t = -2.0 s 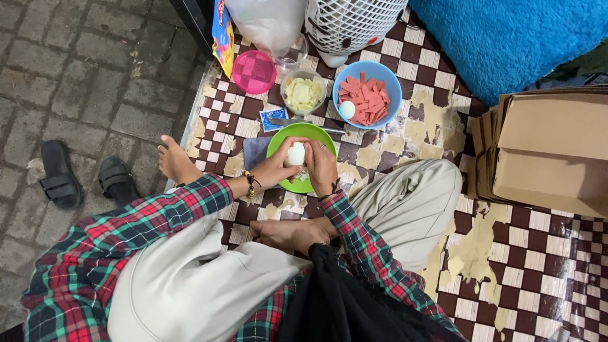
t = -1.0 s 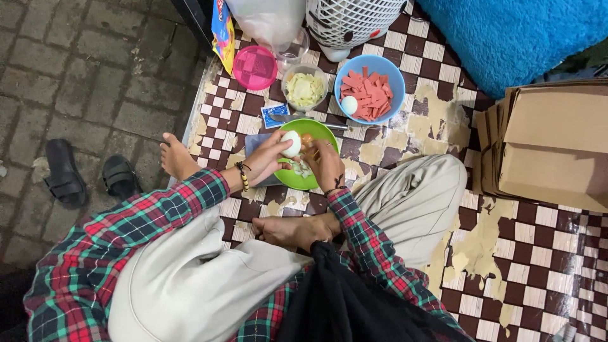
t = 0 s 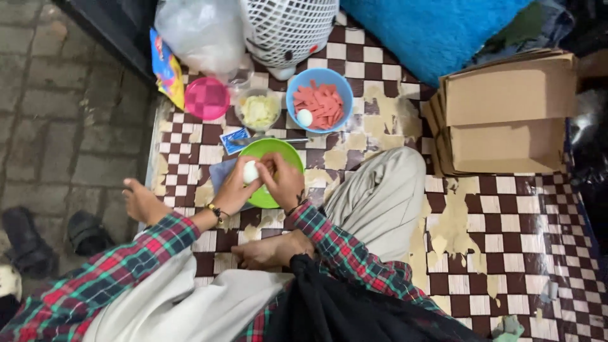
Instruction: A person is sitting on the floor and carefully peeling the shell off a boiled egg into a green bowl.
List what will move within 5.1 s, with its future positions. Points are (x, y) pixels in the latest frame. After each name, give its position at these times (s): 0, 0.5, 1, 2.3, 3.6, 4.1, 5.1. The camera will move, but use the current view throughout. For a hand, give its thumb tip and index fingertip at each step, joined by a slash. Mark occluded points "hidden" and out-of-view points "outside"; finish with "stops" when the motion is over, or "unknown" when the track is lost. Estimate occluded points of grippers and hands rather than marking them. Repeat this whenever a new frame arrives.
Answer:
white boiled egg: (251, 172) (249, 171) (250, 176) (237, 174) (243, 166) stops
left hand: (260, 176)/(255, 160) (261, 177)/(257, 158) (261, 179)/(259, 161) (244, 183)/(242, 160) (258, 173)/(246, 145) (256, 172)/(246, 152) (254, 173)/(246, 153)
right hand: (256, 167)/(263, 162) (258, 165)/(265, 169) (258, 168)/(263, 171) (248, 169)/(249, 170) (263, 156)/(261, 159) (247, 159)/(250, 159) (248, 158)/(248, 159)

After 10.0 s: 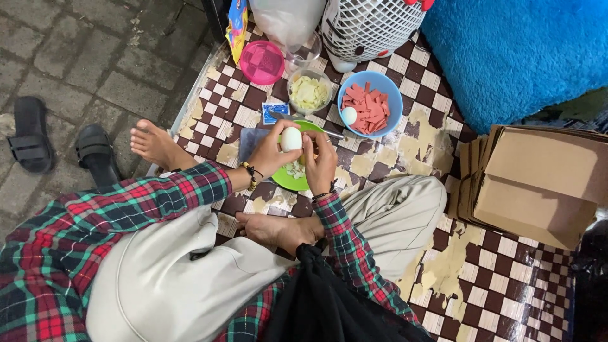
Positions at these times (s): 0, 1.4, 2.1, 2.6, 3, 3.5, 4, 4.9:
large piece of eggshell: hidden hidden hidden hidden (306, 138) (314, 137) (321, 146) hidden
right hand: (307, 137)/(304, 134) (313, 135)/(312, 138) (301, 141)/(303, 136) (304, 142)/(302, 141) (319, 137)/(313, 138) (326, 138)/(317, 138) (330, 137)/(318, 137) (304, 145)/(307, 143)

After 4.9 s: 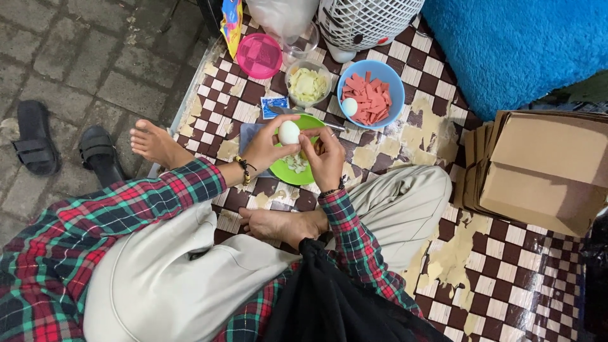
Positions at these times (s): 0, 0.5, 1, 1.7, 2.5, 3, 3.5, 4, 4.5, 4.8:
left hand: (301, 146)/(300, 112) (301, 145)/(299, 112) (302, 146)/(299, 114) (301, 148)/(299, 116) (295, 147)/(294, 117) (296, 148)/(297, 117) (283, 144)/(301, 119) (279, 122)/(295, 115) (281, 125)/(296, 123) (282, 125)/(297, 124)
right hand: (303, 137)/(305, 135) (300, 139)/(304, 136) (305, 136)/(304, 135) (304, 135)/(305, 135) (302, 137)/(303, 134) (312, 134)/(312, 134) (322, 133)/(318, 134) (314, 136)/(312, 136) (294, 143)/(298, 138) (295, 143)/(299, 140)

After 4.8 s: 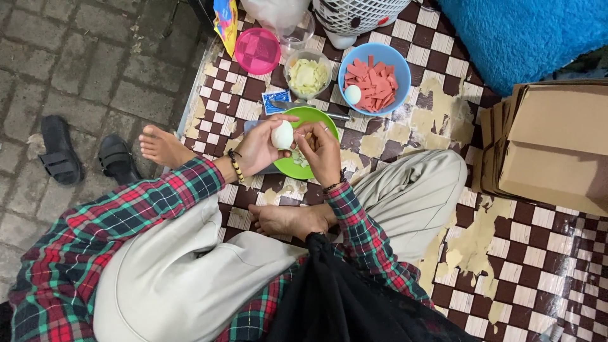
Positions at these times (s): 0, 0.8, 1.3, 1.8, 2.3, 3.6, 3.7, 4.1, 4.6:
white boiled egg: (282, 135) (281, 130) (279, 129) (290, 152) (291, 164) (300, 153) (303, 149) (295, 167) (300, 151)
left hand: (280, 119)/(296, 117) (277, 117)/(287, 110) (282, 121)/(285, 111) (291, 161)/(298, 148) (286, 170)/(296, 156) (294, 163)/(307, 145) (296, 159)/(308, 148) (285, 177)/(296, 166) (290, 163)/(300, 152)
right hand: (294, 136)/(298, 133) (293, 138)/(298, 136) (301, 134)/(306, 133) (306, 163)/(305, 164) (307, 171)/(306, 170) (314, 151)/(313, 138) (315, 151)/(314, 138) (323, 150)/(322, 137) (328, 152)/(327, 139)

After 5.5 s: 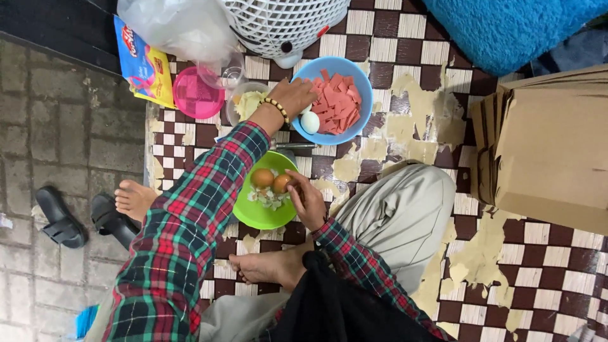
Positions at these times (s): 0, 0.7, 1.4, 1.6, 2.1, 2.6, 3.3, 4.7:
large piece of eggshell: hidden (269, 202) (248, 198) (244, 198) (248, 199) (246, 203) (250, 203) (244, 197)
left hand: (300, 102)/(310, 98) (252, 201)/(255, 186) (240, 199)/(238, 185) (235, 201)/(238, 186) (238, 206)/(240, 195) (233, 210)/(240, 200) (241, 211)/(247, 198) (233, 200)/(241, 185)
right hand: (291, 187)/(288, 169) (280, 206)/(272, 176) (247, 210)/(251, 196) (247, 208)/(251, 201) (254, 203)/(257, 197) (252, 204)/(259, 202) (252, 199)/(261, 206) (216, 326)/(224, 316)

